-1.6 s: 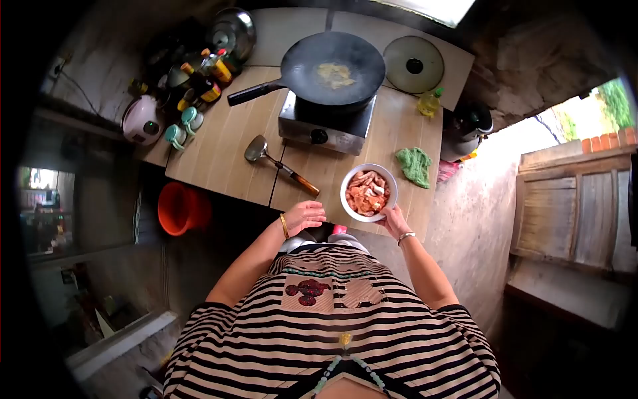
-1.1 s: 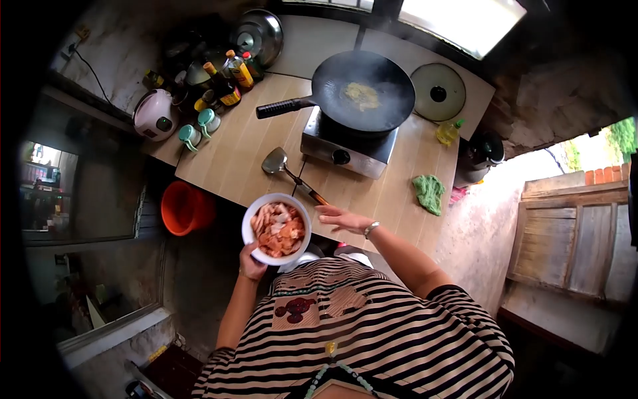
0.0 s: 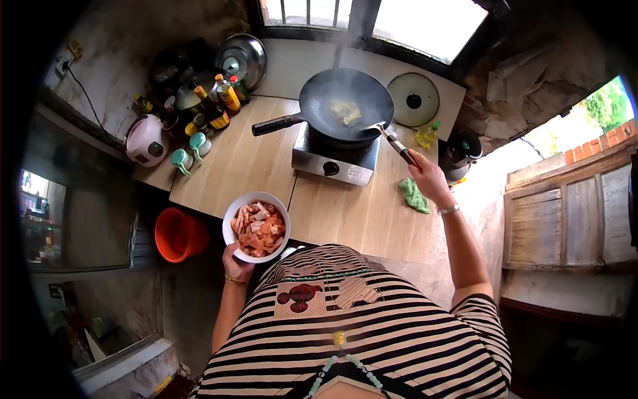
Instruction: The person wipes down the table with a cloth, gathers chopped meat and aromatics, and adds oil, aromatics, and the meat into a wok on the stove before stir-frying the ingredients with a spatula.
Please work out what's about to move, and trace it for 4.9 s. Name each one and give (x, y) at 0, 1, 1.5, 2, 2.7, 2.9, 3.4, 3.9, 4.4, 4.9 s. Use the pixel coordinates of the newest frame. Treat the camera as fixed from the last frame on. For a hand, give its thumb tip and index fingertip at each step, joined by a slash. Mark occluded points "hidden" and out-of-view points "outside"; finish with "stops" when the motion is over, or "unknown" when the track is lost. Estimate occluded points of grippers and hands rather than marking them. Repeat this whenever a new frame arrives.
white bowl: (256, 226) (245, 242) (254, 226) (253, 226) (259, 224) (258, 223) (260, 213) (283, 185) (288, 173) (311, 147)
metal spatula with wooden handle: (395, 144) (387, 128) (368, 122) (386, 128) (369, 115) (376, 120) (387, 147) (367, 142) (363, 162) (365, 172)
pile of chopped meat: (258, 228) (247, 242) (254, 225) (253, 226) (259, 224) (257, 224) (256, 208) (277, 178) (284, 164) (304, 139)
left hand: (234, 244)/(246, 228) (227, 260)/(237, 242) (232, 244)/(243, 229) (232, 244)/(244, 227) (237, 240)/(247, 223) (234, 238)/(246, 222) (233, 221)/(243, 201) (255, 188)/(267, 170) (266, 170)/(279, 158) (300, 130)/(308, 128)
right hand: (413, 166)/(413, 152) (406, 143)/(403, 132) (385, 139)/(383, 129) (409, 148)/(408, 136) (383, 131)/(382, 121) (396, 134)/(392, 127) (409, 167)/(405, 157) (387, 169)/(385, 158) (380, 192)/(380, 179) (390, 229)/(394, 213)

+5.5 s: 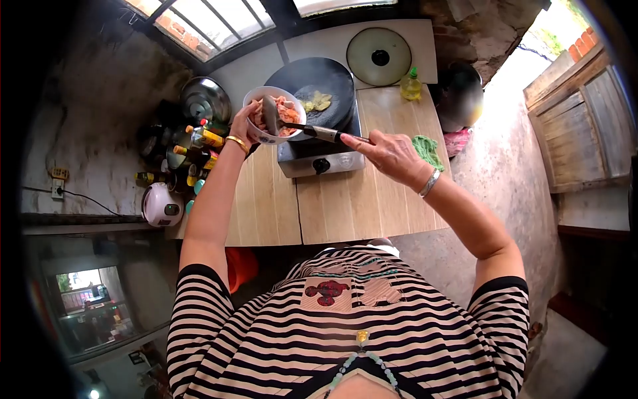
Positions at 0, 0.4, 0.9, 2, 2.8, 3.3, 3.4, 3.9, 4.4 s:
white bowl: (274, 115) (276, 111) (272, 110) (268, 107) (254, 157) (276, 206) (279, 214) (272, 222) (265, 220)
metal spatula with wooden handle: (315, 131) (337, 116) (311, 121) (323, 120) (356, 98) stops
pile of chopped meat: (279, 117) (281, 115) (299, 109) (314, 105) stops
small piece of raw meat: hidden hidden hidden hidden (377, 138) (377, 138) (377, 138) (364, 161) hidden
left hand: (254, 103)/(262, 106) (258, 99)/(266, 101) (251, 95)/(261, 99) (246, 94)/(239, 101) (226, 170)/(236, 158) (257, 220)/(264, 209) (262, 226)/(269, 218) (260, 232)/(266, 228) (255, 229)/(260, 228)
right hand: (373, 147)/(345, 136) (392, 134)/(367, 122) (359, 143)/(341, 127) (374, 144)/(360, 128) (376, 119)/(374, 105) (395, 140)/(397, 132) (386, 144)/(387, 135) (364, 163)/(363, 162) (361, 200)/(361, 192)

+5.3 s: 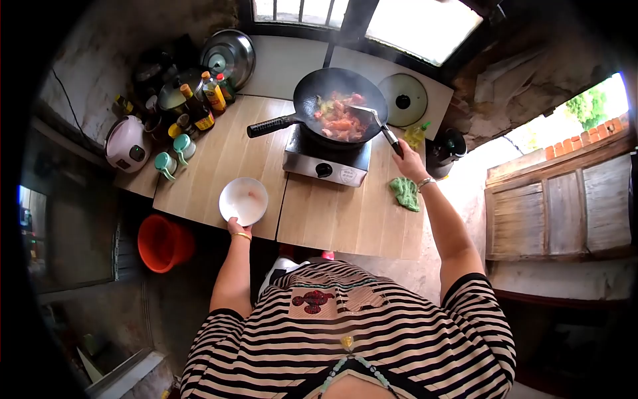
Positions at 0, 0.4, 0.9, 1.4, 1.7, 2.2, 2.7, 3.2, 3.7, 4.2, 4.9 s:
metal spatula with wooden handle: (385, 131) (391, 136) (382, 127) (370, 121) (364, 120) (385, 105) (389, 102) (394, 98) (368, 94) (357, 79) (378, 119)
left hand: (235, 214)/(237, 207) (234, 211)/(239, 211) (237, 282)/(238, 283) (240, 269)/(240, 268) (239, 278)/(240, 277) (236, 276)/(236, 274) (241, 289)/(242, 287) (239, 297)/(241, 295) (238, 289)/(238, 288) (239, 299)/(239, 297) (231, 237)/(226, 233)
right hand: (395, 156)/(400, 140) (418, 150)/(416, 144) (408, 151)/(407, 140) (397, 134)/(395, 129) (390, 136)/(388, 132) (409, 122)/(401, 109) (403, 90)/(401, 94) (408, 84)/(405, 82) (394, 96)/(388, 88) (381, 60)/(376, 63) (405, 137)/(402, 130)

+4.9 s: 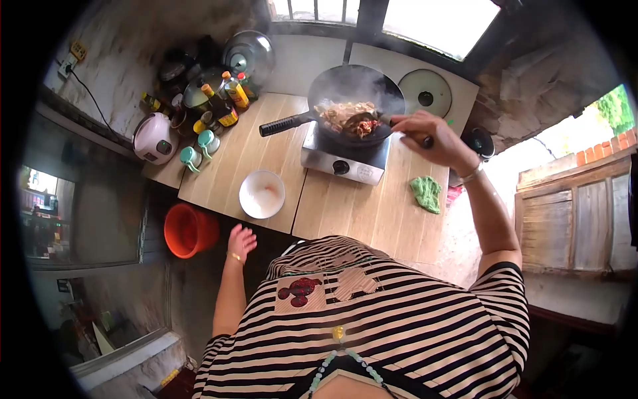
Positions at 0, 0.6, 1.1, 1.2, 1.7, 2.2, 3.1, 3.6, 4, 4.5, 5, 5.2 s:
metal spatula with wooden handle: (382, 120) (356, 125) (371, 121) (366, 126) (387, 100) (388, 94) (354, 96) (360, 119) (366, 122) (345, 115) (373, 120) (373, 127)
left hand: (245, 229)/(242, 225) (275, 123)/(272, 126) (272, 130)/(270, 123) (271, 130)/(270, 123) (254, 147)/(251, 137) (240, 201)/(239, 196) (267, 143)/(255, 133) (271, 130)/(266, 123) (273, 139)/(262, 122) stops
right hand: (406, 140)/(402, 133) (367, 155)/(363, 146) (381, 147)/(379, 138) (377, 152)/(376, 142) (404, 100)/(403, 101) (406, 91)/(403, 90) (375, 100)/(364, 94) (373, 150)/(366, 138) (380, 155)/(373, 143) (358, 141)/(347, 131) (381, 148)/(379, 139) (381, 157)/(377, 148)

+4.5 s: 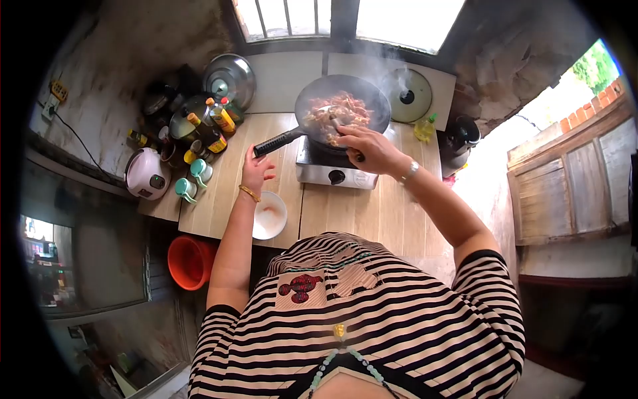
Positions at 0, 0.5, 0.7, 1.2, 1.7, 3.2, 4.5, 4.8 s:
metal spatula with wooden handle: (338, 127) (366, 128) (365, 134) (363, 134) (362, 140) (353, 136) (376, 111) (385, 110)
left hand: (268, 159)/(254, 145) (269, 157)/(255, 144) (270, 156)/(256, 145) (266, 166)/(252, 152) (298, 191)/(298, 187) (333, 187)/(331, 183) stops
right hand: (354, 150)/(343, 142) (378, 153)/(374, 145) (378, 162)/(372, 154) (374, 161)/(370, 151) (372, 160)/(369, 151) (372, 161)/(367, 150) (407, 83)/(402, 91) (401, 74)/(402, 83)

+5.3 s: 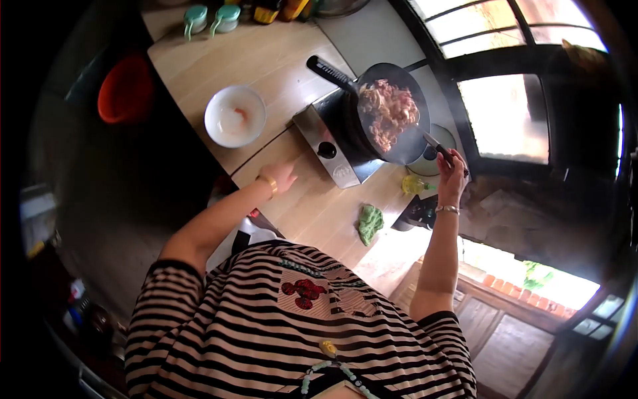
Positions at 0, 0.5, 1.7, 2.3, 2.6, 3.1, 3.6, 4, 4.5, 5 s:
metal spatula with wooden handle: (431, 142) (435, 117) (410, 165) (412, 143) (419, 175) (416, 152) (438, 150) (440, 138) (439, 146) (448, 124)
left hand: (293, 177)/(286, 175) (201, 202)/(198, 201) (323, 72)/(327, 60) (290, 85)/(290, 63) (229, 104)/(226, 89) (222, 123)/(223, 112) (206, 139)/(205, 130) (205, 140)/(205, 132) (191, 150)/(191, 142) (177, 167)/(176, 161)
right hand: (456, 158)/(453, 151) (466, 136)/(462, 130) (397, 202)/(398, 190) (396, 174)/(396, 164) (409, 205)/(410, 196) (402, 180)/(402, 172) (431, 179)/(431, 171) (446, 156)/(446, 152) (459, 156)/(452, 154) (471, 138)/(466, 133)

